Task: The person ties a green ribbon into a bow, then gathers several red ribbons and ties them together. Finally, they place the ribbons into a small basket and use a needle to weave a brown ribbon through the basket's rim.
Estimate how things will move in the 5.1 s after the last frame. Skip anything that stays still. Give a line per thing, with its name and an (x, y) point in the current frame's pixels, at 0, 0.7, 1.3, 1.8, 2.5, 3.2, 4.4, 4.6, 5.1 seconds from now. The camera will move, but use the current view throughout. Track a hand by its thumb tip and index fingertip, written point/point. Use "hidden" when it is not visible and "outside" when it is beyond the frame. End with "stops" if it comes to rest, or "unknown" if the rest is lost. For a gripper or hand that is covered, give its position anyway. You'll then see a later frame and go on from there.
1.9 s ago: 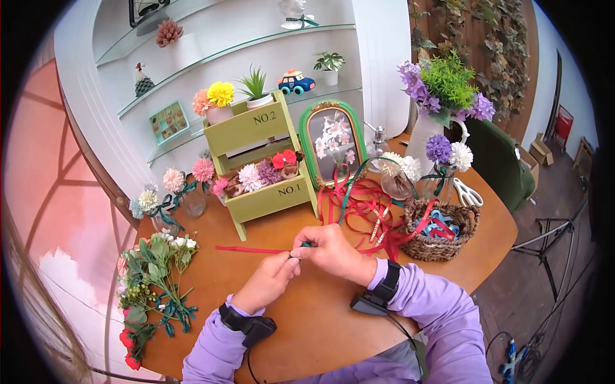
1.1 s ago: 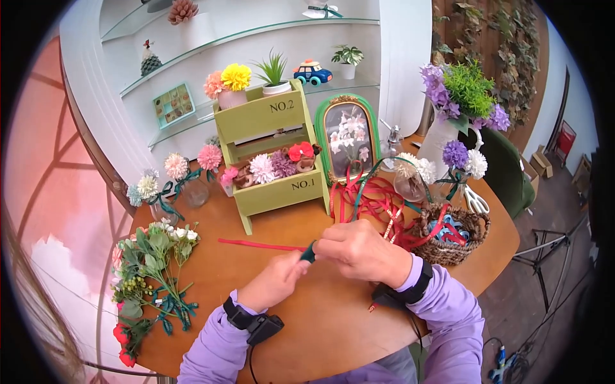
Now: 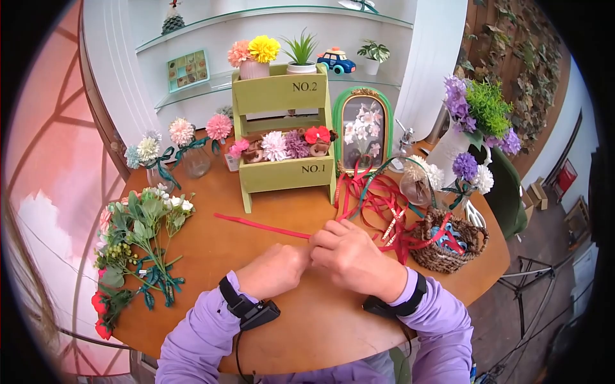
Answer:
left hand: (306, 263)/(301, 263) (307, 236)/(310, 252) (307, 238)/(314, 237) (308, 243)/(311, 238) (308, 242)/(311, 238) (308, 241)/(310, 237) (300, 237)/(303, 232) (302, 238)/(306, 234) (305, 239)/(311, 234)
right hand: (326, 263)/(322, 257) (319, 237)/(320, 235) (326, 249)/(320, 237) (328, 236)/(327, 234) (325, 236)/(325, 233) (327, 234)/(334, 232) (319, 243)/(315, 237) (315, 242)/(314, 236) (320, 235)/(316, 230)

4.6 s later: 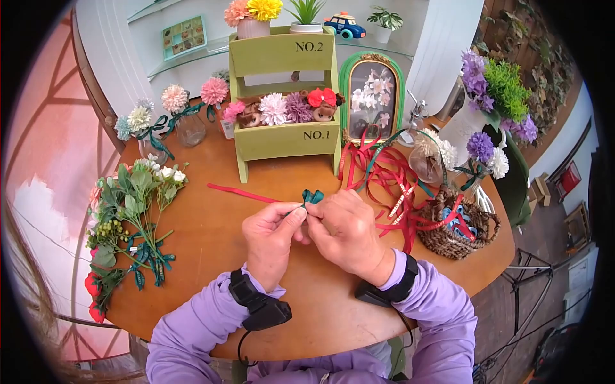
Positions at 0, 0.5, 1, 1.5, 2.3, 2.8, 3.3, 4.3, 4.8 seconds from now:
dark green ribbon bow: (310, 200) (312, 208) (310, 212) (310, 206) (308, 219) (310, 228) (304, 202) (308, 217) (311, 219)
left hand: (301, 212)/(306, 207) (305, 214)/(312, 208) (304, 214)/(307, 209) (298, 215)/(303, 210) (299, 214)/(303, 214) (308, 214)/(310, 213) (309, 211)/(309, 200) (311, 219)/(306, 204) (317, 223)/(312, 205)
right hand: (315, 217)/(314, 210) (322, 209)/(317, 203) (319, 210)/(313, 208) (317, 210)/(313, 208) (317, 211)/(318, 207) (319, 219)/(322, 219) (323, 208)/(318, 208) (323, 206)/(321, 209) (324, 216)/(325, 214)

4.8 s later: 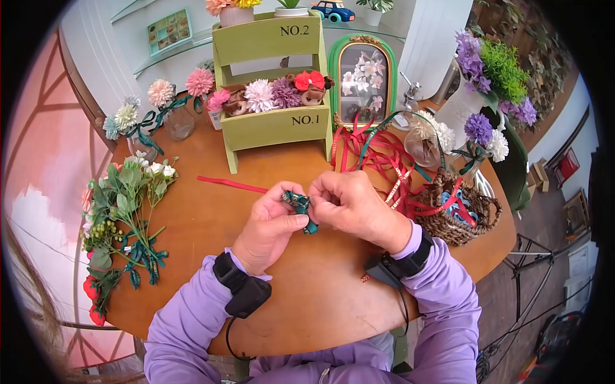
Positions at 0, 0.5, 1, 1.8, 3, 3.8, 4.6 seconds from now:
dark green ribbon bow: (301, 207) (295, 204) (290, 196) (283, 185) (304, 198) (303, 187) (307, 215)
left hand: (307, 212)/(302, 193) (301, 212)/(298, 195) (312, 219)/(316, 206) (278, 188)/(286, 178) (297, 206)/(313, 201) (284, 188)/(301, 182) (302, 209)/(308, 205)
right hand: (315, 204)/(316, 202) (313, 207)/(318, 204) (295, 230)/(297, 227) (324, 195)/(329, 194) (311, 223)/(298, 213) (309, 192)/(308, 189) (309, 190)/(315, 192)

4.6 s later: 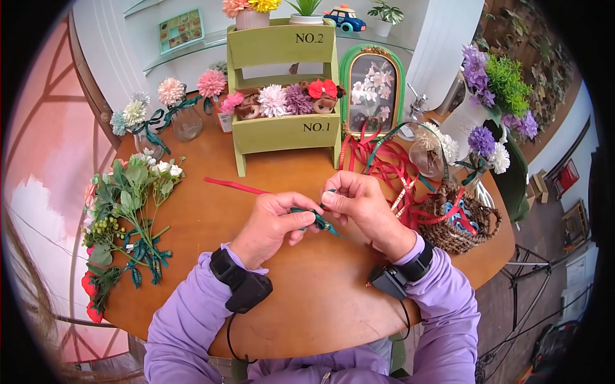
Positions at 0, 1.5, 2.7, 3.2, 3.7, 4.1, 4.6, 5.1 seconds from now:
dark green ribbon bow: (318, 220) (307, 211) (292, 220) (295, 226) stops
left hand: (313, 215)/(319, 210) (309, 213)/(313, 198) (290, 228)/(284, 216) (295, 232)/(289, 218) (294, 231)/(297, 227) (293, 232)/(295, 229) (296, 232)/(296, 228) (284, 228)/(289, 227)
right hand: (321, 196)/(325, 198) (319, 200)/(319, 197) (302, 230)/(303, 222) (304, 228)/(302, 231) (306, 225)/(306, 226) (304, 227)/(305, 230) (306, 224)/(305, 228) (306, 220)/(306, 222)

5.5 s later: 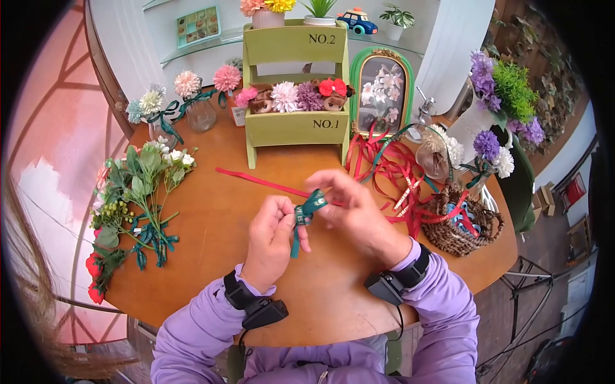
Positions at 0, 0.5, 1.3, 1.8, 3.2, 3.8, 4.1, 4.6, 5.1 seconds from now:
dark green ribbon bow: (305, 211) (306, 215) (318, 212) (313, 212) (297, 207) (298, 208) (291, 209) (290, 212) (297, 239)
left hand: (292, 213)/(294, 214) (286, 210)/(286, 213) (291, 210)/(287, 200) (282, 205)/(282, 212) (292, 210)/(293, 214) (291, 211)/(292, 213) (285, 206)/(287, 204) (286, 209)/(289, 206) (300, 222)/(297, 230)
right hand: (318, 203)/(312, 187) (298, 220)/(296, 208) (306, 221)/(308, 215) (305, 219)/(303, 213) (297, 223)/(298, 221) (299, 226)/(297, 228) (305, 219)/(306, 217) (311, 220)/(309, 214) (314, 232)/(317, 224)

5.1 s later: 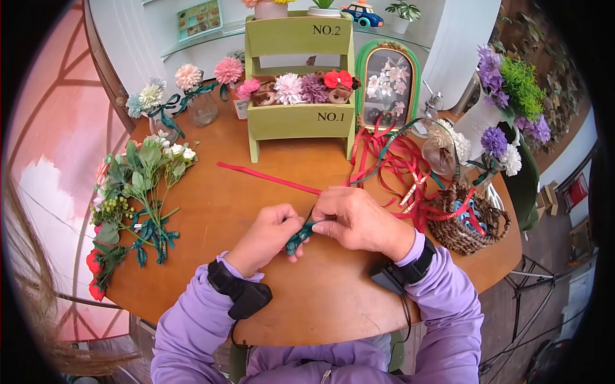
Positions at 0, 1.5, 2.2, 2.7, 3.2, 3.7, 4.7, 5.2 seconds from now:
left hand: (303, 218)/(300, 227) (299, 238)/(297, 232) (300, 232)/(297, 229) stops
right hand: (318, 229)/(322, 220) (321, 236)/(319, 235) (317, 222)/(319, 221) (313, 224)/(316, 224) (317, 214)/(319, 214) (312, 213)/(313, 221) (313, 216)/(307, 218) (310, 230)/(306, 230)

